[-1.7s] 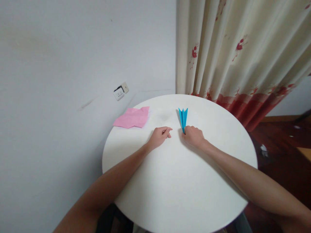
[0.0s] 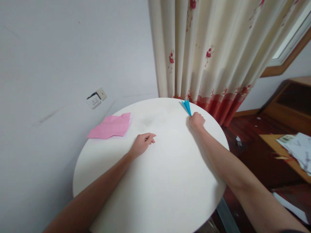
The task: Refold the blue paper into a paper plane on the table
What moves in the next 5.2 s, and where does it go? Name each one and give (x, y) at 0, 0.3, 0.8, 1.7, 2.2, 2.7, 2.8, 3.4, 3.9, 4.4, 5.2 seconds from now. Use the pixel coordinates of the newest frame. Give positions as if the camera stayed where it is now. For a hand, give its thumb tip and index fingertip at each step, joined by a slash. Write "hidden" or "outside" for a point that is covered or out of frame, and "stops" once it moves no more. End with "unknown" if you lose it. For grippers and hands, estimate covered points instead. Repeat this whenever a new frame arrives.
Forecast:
pink paper sheet: (112, 126) (112, 126) (112, 126) (112, 126) (112, 126) (112, 126) (112, 126) (111, 128) (123, 127) (148, 138) (158, 140)
left hand: (154, 135)/(157, 138) (154, 135)/(157, 137) (154, 135)/(157, 138) (154, 139)/(157, 141) (153, 140)/(157, 142) (147, 136)/(150, 135) (141, 133)/(144, 131) (115, 139)/(117, 133) (135, 131)/(137, 131) (149, 139)/(151, 132) (158, 151)/(158, 135)
right hand: (192, 117)/(194, 117) (192, 116)/(195, 116) (192, 117)/(193, 115) (165, 133)/(164, 129) (165, 134)/(164, 130) (165, 134)/(164, 129) (165, 134)/(164, 129) (165, 134)/(164, 130) (166, 131)/(164, 128) (172, 122)/(167, 118) (155, 146)/(154, 131)

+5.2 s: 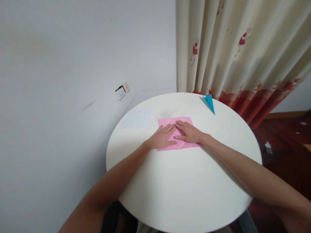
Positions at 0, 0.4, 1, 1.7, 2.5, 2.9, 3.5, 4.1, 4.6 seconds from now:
left hand: (177, 143)/(177, 128) (173, 138)/(172, 125) (172, 138)/(171, 124) (166, 128)/(167, 128) (161, 124)/(163, 116) (175, 135)/(176, 127) (174, 134)/(175, 126) stops
right hand: (175, 138)/(174, 124) (176, 132)/(176, 123) (179, 129)/(179, 122) (181, 127)/(182, 130) (186, 120)/(188, 124) (186, 124)/(185, 113) (175, 133)/(175, 124) stops

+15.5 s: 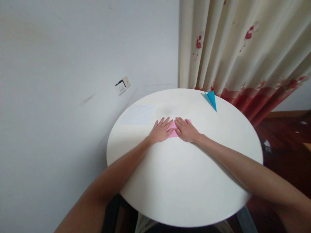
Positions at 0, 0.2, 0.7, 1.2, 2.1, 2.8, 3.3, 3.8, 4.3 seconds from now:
right hand: (175, 129)/(175, 120) (175, 129)/(175, 120) (175, 129)/(175, 120) (175, 129)/(175, 120) (175, 129)/(175, 120) (181, 124)/(181, 115) (175, 130)/(175, 120) stops

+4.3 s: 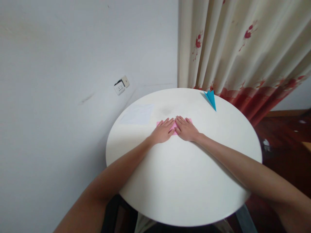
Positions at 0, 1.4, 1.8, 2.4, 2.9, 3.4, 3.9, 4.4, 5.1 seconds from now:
right hand: (175, 128)/(175, 119) (175, 128)/(174, 120) (175, 128)/(174, 120) (175, 128)/(175, 120) (175, 128)/(174, 119) (175, 128)/(175, 119) (183, 123)/(183, 116) (175, 128)/(174, 120) (175, 128)/(175, 120)

